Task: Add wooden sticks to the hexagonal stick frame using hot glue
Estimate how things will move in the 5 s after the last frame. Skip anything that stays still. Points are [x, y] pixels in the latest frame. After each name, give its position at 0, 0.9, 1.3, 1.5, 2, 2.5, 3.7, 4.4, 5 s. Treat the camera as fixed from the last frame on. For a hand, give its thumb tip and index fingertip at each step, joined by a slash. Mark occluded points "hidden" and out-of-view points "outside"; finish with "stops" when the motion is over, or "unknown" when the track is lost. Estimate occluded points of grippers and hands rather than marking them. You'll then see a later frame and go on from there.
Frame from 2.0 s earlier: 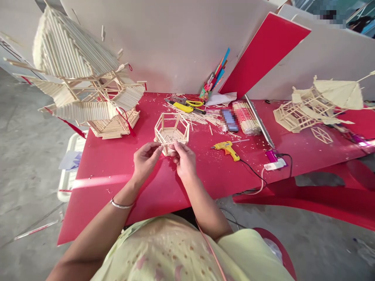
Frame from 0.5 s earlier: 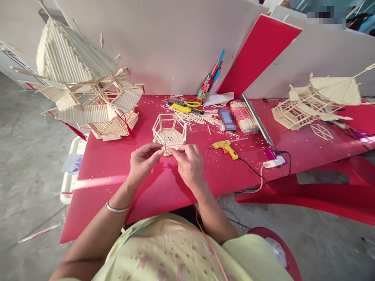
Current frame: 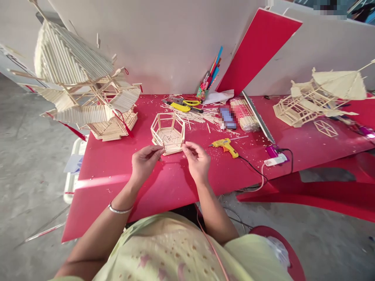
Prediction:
short wooden stick: [173, 146] [174, 142] [171, 146] [178, 148] [168, 146] [167, 144] [176, 141] [177, 140] [179, 139]
right hand: [185, 147]/[185, 143] [187, 143]/[186, 137] [176, 151]/[174, 147] [176, 149]/[172, 152] [171, 142]/[168, 146] [172, 141]/[168, 146] [192, 148]/[187, 147] [209, 155]/[205, 152] [197, 103]/[194, 97]

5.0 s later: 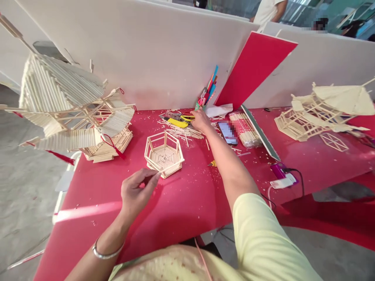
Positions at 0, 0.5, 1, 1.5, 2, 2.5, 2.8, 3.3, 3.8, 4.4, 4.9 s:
short wooden stick: [172, 166] [172, 167] [174, 168] [172, 166] [169, 166] [171, 166] [172, 166] [172, 165] [173, 171] [169, 179] [167, 186]
black and yellow cutting pliers: hidden [183, 117] [181, 121] [191, 138] [211, 176] [187, 202] [186, 204] [183, 205] [176, 205] [168, 202] [165, 198]
left hand: [159, 176]/[159, 177] [160, 174]/[161, 176] [161, 176]/[162, 176] [160, 175]/[160, 175] [158, 175]/[159, 176] [159, 175]/[160, 176] [161, 174]/[161, 176] [161, 174]/[162, 174] [160, 181]/[161, 181] [154, 189]/[157, 189] [148, 193]/[149, 200]
right hand: [194, 120]/[191, 113] [187, 119]/[185, 114] [183, 117]/[183, 115] unknown

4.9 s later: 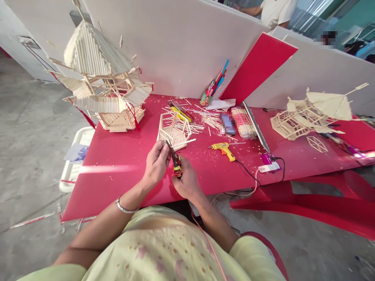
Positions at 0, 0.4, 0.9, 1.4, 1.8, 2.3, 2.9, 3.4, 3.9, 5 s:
short wooden stick: [183, 144] [184, 147] [181, 148] [171, 154] [164, 159] [168, 156] [166, 157] [165, 157] [172, 149] [177, 148]
black and yellow cutting pliers: [176, 161] [175, 162] [176, 161] [183, 151] [190, 150] [187, 169] [183, 168] [185, 173] [207, 126] [191, 163]
left hand: [170, 146]/[167, 155] [171, 147]/[166, 156] [171, 150]/[164, 157] [152, 138]/[155, 156] [170, 157]/[171, 157] [169, 158]/[171, 164] [167, 159]/[168, 166] [169, 158]/[169, 163] [174, 150]/[174, 152] [178, 149]/[178, 151]
right hand: [175, 175]/[173, 158] [176, 176]/[176, 155] [180, 173]/[180, 151] [195, 158]/[191, 141] [200, 156]/[194, 139] [192, 184]/[180, 167] [188, 181]/[180, 164] [188, 194]/[180, 184] [209, 136]/[209, 130] [193, 159]/[196, 152]

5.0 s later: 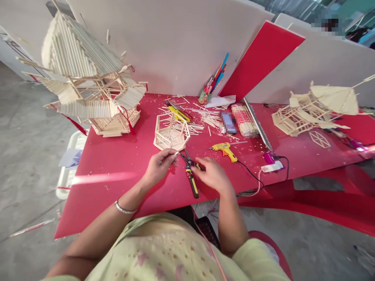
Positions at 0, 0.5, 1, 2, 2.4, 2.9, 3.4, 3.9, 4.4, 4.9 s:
short wooden stick: [175, 154] [163, 145] [168, 150] [153, 171] [147, 169] [154, 165] [162, 152] [180, 143] [181, 138] [181, 138]
black and yellow cutting pliers: [191, 169] [208, 171] stops
yellow-handled scissors: [179, 112] [192, 127] [209, 147] [177, 182] [173, 178] [180, 169] [197, 125] stops
left hand: [177, 155]/[177, 156] [164, 146]/[164, 148] [169, 152]/[169, 151] [157, 169]/[159, 171] [149, 167]/[154, 172] [153, 166]/[157, 169] [164, 153]/[164, 154] [178, 142]/[174, 147] [180, 135]/[174, 139] [180, 139]/[173, 140]

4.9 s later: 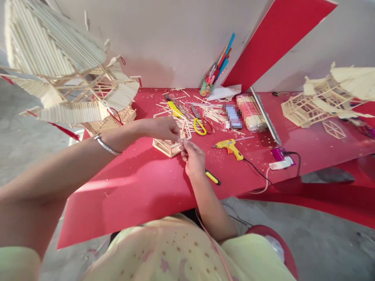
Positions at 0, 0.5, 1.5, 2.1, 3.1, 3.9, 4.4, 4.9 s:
short wooden stick: [182, 140] [182, 141] [191, 142] [180, 174] [169, 172] [173, 159] [175, 162] [171, 164]
black and yellow cutting pliers: [212, 176] [212, 176] [212, 176] [196, 175] [189, 185] [210, 186] stops
yellow-handled scissors: [199, 123] [199, 123] [199, 123] [199, 123] [199, 123] [198, 122] [221, 150] [191, 179]
left hand: [180, 142]/[173, 143] [178, 144]/[171, 144] [187, 150]/[182, 153] [184, 173]/[182, 170] [170, 172]/[171, 173] [174, 162]/[174, 161] [178, 161]/[179, 162] [171, 166]/[172, 164]
right hand: [184, 138]/[182, 144] [184, 138]/[182, 143] [193, 143]/[185, 146] [197, 189]/[204, 167] [196, 192]/[195, 171] [199, 127]/[201, 119] [212, 153]/[220, 137] [187, 186]/[191, 164]

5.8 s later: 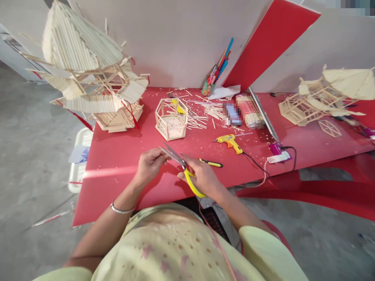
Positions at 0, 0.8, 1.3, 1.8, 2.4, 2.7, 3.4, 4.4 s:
short wooden stick: [163, 151] [162, 153] [164, 151] [164, 156] [164, 157] [164, 156] [167, 156] [166, 158]

